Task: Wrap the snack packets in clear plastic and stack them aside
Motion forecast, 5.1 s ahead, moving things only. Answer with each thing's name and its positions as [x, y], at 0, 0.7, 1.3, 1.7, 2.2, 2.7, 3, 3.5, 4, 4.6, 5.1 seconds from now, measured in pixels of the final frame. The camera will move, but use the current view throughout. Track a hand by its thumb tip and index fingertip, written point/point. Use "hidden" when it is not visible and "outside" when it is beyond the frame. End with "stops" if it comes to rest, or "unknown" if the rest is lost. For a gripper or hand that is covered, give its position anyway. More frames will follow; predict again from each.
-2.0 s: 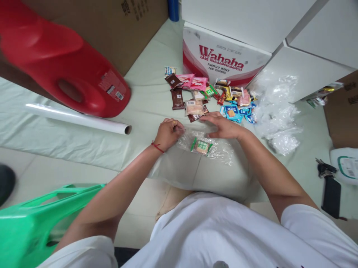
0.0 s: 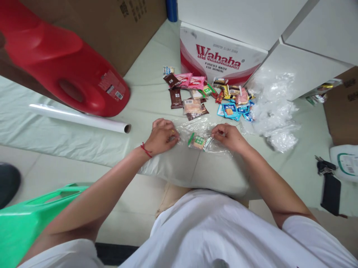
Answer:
green and white snack packet: [198, 141] [202, 142] [203, 141] [200, 140] [196, 138] [198, 139] [205, 144] [204, 144] [201, 142] [198, 144] [202, 142]
clear plastic wrap sheet: [201, 138] [202, 138] [201, 137] [192, 139] [194, 139] [192, 143] [206, 144] [209, 146] [205, 143] [198, 145] [203, 142]
left hand: [180, 139]/[179, 137] [198, 145]/[205, 141] [199, 144]/[204, 142] [188, 142]/[191, 144] [181, 126]/[166, 117] [182, 136]/[180, 136] [202, 140]/[205, 144] [204, 154]/[207, 142] [200, 153]/[209, 145] [189, 143]/[185, 136] [195, 139]/[195, 140]
right hand: [212, 135]/[212, 137] [213, 122]/[213, 122] [211, 121]/[209, 122] [198, 149]/[193, 147] [195, 156]/[195, 154] [195, 158]/[197, 156] [203, 166]/[198, 161] [216, 148]/[217, 149] [208, 143]/[213, 142] [204, 125]/[197, 131] [223, 132]/[221, 139]

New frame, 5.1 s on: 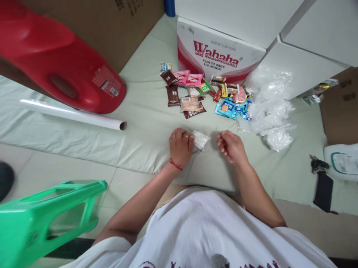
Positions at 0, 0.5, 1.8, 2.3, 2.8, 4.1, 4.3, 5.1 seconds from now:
green and white snack packet: [199, 140] [209, 150] [308, 112] [310, 106] [311, 99] stops
clear plastic wrap sheet: [200, 140] [208, 148] [308, 112] [309, 106] [311, 99] stops
clear plastic wrap sheet: hidden hidden [296, 112] [296, 112] [303, 113] [227, 140] [216, 144] [229, 143]
left hand: [192, 136]/[192, 138] [214, 159]/[217, 160] [174, 159]/[177, 157] unknown
right hand: [219, 130]/[218, 137] [219, 144]/[210, 149] [326, 100]/[317, 101] unknown

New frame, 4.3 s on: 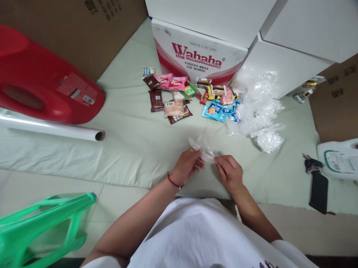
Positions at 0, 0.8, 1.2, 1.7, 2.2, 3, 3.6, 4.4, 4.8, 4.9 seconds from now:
clear plastic wrap sheet: [202, 150] [217, 148] [203, 154] [204, 159] [209, 163] [212, 157] [208, 151] [196, 148] [191, 148] [190, 149]
left hand: [204, 148]/[201, 158] [195, 157]/[192, 162] [205, 157]/[200, 158] [202, 161]/[195, 163] [200, 170]/[199, 166] [197, 160]/[192, 161] [195, 154]/[188, 158] [173, 147]/[165, 140] [199, 173]/[206, 159] [198, 168]/[204, 154]
right hand: [218, 164]/[212, 161] [226, 152]/[225, 153] [222, 159]/[217, 153] [220, 154]/[217, 157] [218, 157]/[217, 157] [240, 140]/[240, 140] [232, 148]/[228, 152] [229, 142]/[225, 145] [218, 149]/[219, 148] [220, 148]/[220, 148]

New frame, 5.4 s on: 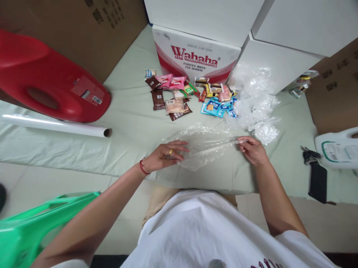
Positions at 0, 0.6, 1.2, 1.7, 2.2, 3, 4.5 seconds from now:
clear plastic wrap sheet: [200, 147] [206, 153] [206, 157] [199, 160] [200, 159] [193, 160] [191, 152]
left hand: [181, 162]/[185, 162] [178, 147]/[179, 148] [176, 149]/[183, 149] [190, 140]/[186, 141] [172, 148]/[188, 138] [169, 150]/[170, 153] [181, 183]/[183, 187]
right hand: [239, 143]/[238, 140] [251, 151]/[248, 151] [185, 175]/[178, 163] [177, 192]/[169, 186] [172, 194]/[167, 189] [207, 167]/[202, 165] [173, 161]/[169, 152]

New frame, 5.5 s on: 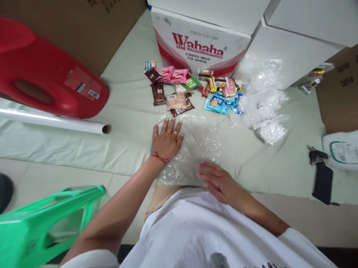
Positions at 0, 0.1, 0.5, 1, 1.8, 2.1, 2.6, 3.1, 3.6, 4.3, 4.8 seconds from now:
blue biscuit packet: [215, 103] [215, 103] [215, 103] [217, 101] [217, 111] [220, 105] [189, 146] [191, 145] [191, 145] hidden hidden
blue biscuit packet: [230, 101] [230, 101] [230, 101] [230, 101] [230, 101] [230, 101] [230, 101] [224, 100] [223, 99] [190, 145] [190, 145]
blue biscuit packet: hidden hidden hidden [209, 106] [209, 106] [209, 106] [209, 106] [209, 106] [209, 106] [209, 106] [217, 97]
left hand: [182, 135]/[181, 122] [180, 135]/[180, 122] [181, 137]/[179, 123] [180, 138]/[179, 125] [180, 137]/[179, 126] [177, 137]/[180, 126] [173, 133]/[173, 122] [175, 134]/[176, 126] stops
right hand: [203, 184]/[193, 175] [209, 165]/[203, 152] [230, 126]/[225, 124] [218, 99]/[222, 99] [217, 115]/[218, 111] [216, 108]/[214, 105] [189, 145]/[184, 144] [218, 108]/[225, 100] [227, 101]/[225, 97] [194, 127]/[193, 125] [223, 101]/[222, 99]

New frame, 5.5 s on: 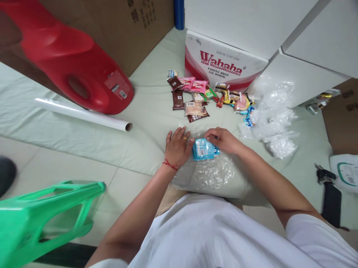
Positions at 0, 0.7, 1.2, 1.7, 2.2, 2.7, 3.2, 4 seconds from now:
clear plastic wrap sheet: [205, 159] [203, 158] [202, 159] [199, 160] [195, 158] [201, 167] stops
left hand: [191, 139]/[191, 134] [189, 138]/[190, 133] [189, 138]/[190, 134] [192, 126]/[195, 119] [204, 126]/[204, 124] [200, 158]/[205, 155] [194, 161]/[202, 156] [192, 162]/[199, 156]
right hand: [206, 138]/[205, 141] [200, 159]/[198, 148] [200, 157]/[197, 147] [198, 158]/[197, 146] [198, 161]/[197, 149] [198, 164]/[196, 152] [213, 179]/[205, 174] [204, 192]/[201, 184]

